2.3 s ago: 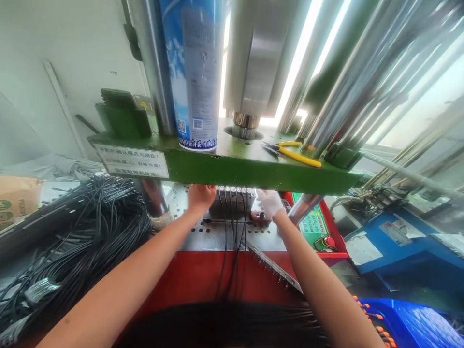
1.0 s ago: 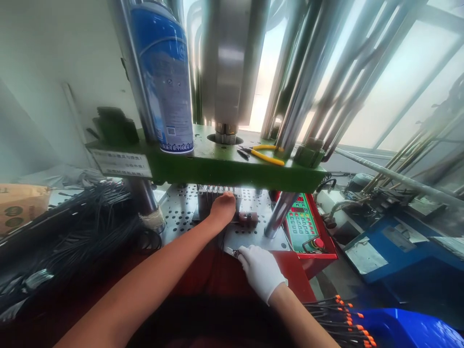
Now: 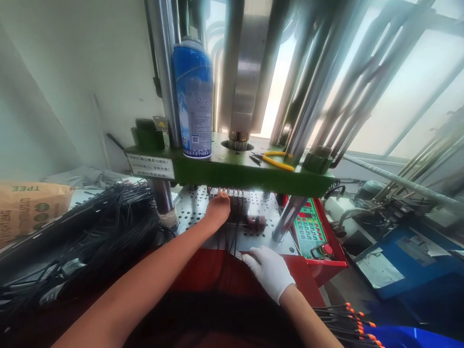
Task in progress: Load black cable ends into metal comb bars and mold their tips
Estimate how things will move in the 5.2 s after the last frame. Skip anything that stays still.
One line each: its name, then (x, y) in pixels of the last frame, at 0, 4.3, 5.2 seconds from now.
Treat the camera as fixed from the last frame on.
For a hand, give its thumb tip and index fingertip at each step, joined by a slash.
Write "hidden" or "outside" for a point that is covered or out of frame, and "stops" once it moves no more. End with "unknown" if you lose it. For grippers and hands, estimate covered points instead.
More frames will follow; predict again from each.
bunch of black cables: (228, 242) (225, 263) (178, 226)
left hand: (228, 205)/(225, 200) outside (124, 224)/(126, 226)
right hand: (248, 256)/(250, 256) (221, 270)/(212, 290) (253, 274)/(256, 262)

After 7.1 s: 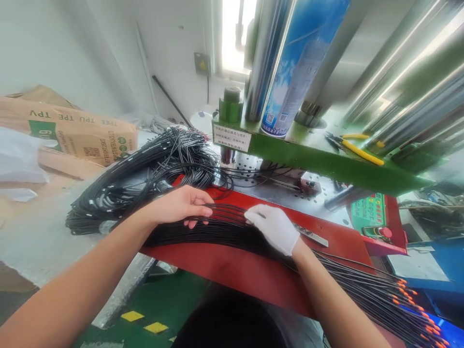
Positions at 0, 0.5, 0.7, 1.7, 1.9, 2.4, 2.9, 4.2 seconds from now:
bunch of orange-tipped black cables: (228, 210) (226, 211) (228, 212) (293, 219) (294, 226) (344, 239) (365, 278) (308, 262)
left hand: (213, 213)/(214, 213) (214, 212)/(214, 209) (214, 215)/(215, 210) (245, 216)/(240, 218) (267, 222)/(258, 221) (327, 241)/(310, 240) (360, 318)/(340, 321) (315, 261)/(310, 284)
right hand: (247, 214)/(246, 222) (245, 222)/(245, 228) (246, 221)/(244, 220) (380, 247)/(381, 232) (356, 278)/(340, 270) (346, 236)/(320, 224) (393, 246)/(367, 241) (327, 240)/(309, 218)

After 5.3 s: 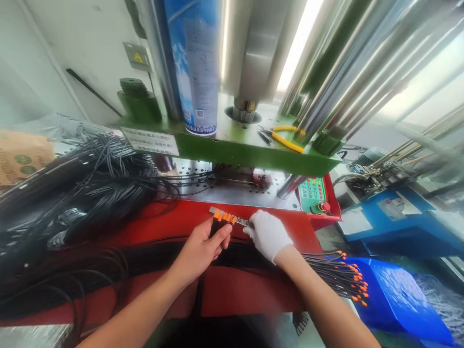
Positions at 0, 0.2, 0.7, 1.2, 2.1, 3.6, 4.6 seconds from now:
metal comb bar: (238, 220) (239, 219) (248, 199) (260, 197) (256, 198) (253, 198) (252, 201)
bunch of orange-tipped black cables: (218, 234) (215, 231) (228, 231) (239, 232) (237, 232) (232, 233) (230, 237)
left hand: (232, 226)/(228, 239) (228, 224)/(226, 237) (242, 225)/(236, 240) (252, 230)/(241, 244) (250, 225)/(246, 238) (242, 221)/(243, 228) (242, 222)/(239, 229)
right hand: (250, 227)/(254, 226) (254, 229)/(253, 227) (257, 203)/(245, 199) (262, 204)/(253, 192) (259, 209)/(251, 195) (259, 211)/(248, 197) (253, 217)/(244, 205)

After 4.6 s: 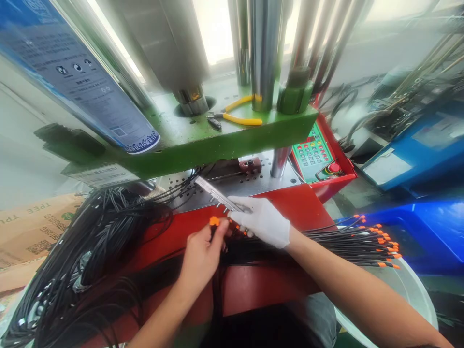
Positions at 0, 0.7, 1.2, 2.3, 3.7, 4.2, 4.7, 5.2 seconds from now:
metal comb bar: (226, 201) (228, 205) (228, 206) (230, 208) (227, 211) (227, 212) (228, 216) (228, 235)
bunch of black cables: (172, 191) (172, 191) (172, 191) (172, 191) (172, 191) (172, 191) (172, 191) (186, 174)
bunch of orange-tipped black cables: (217, 244) (216, 252) (216, 254) (218, 258) (223, 268) (223, 270) stops
left hand: (224, 225)/(227, 230) (216, 223)/(222, 230) (222, 229)/(220, 234) (214, 226)/(216, 233) (208, 228)/(217, 226) (210, 229)/(217, 229) (216, 226)/(219, 233) (192, 163)/(195, 170)
right hand: (232, 217)/(225, 205) (232, 228)/(220, 213) (233, 230)/(220, 216) (227, 231)/(219, 209) (228, 234)/(218, 213) (228, 239)/(217, 216) (229, 235)/(222, 208) (232, 238)/(236, 241)

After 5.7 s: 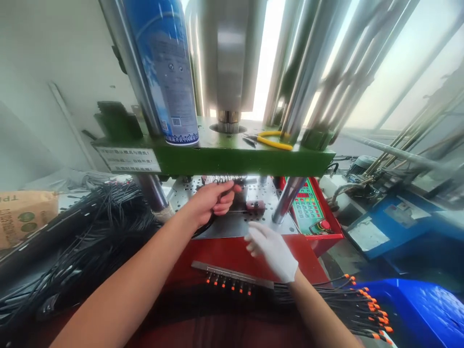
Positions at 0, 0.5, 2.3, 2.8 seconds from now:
metal comb bar: (233, 198) (241, 234) (226, 245) (254, 260)
bunch of black cables: (218, 201) (252, 312) (255, 317) (264, 338)
left hand: (233, 184)/(239, 192) outside (208, 243)/(235, 245) (234, 240)/(259, 260)
right hand: (253, 226)/(248, 225) (276, 222)/(270, 233) unknown

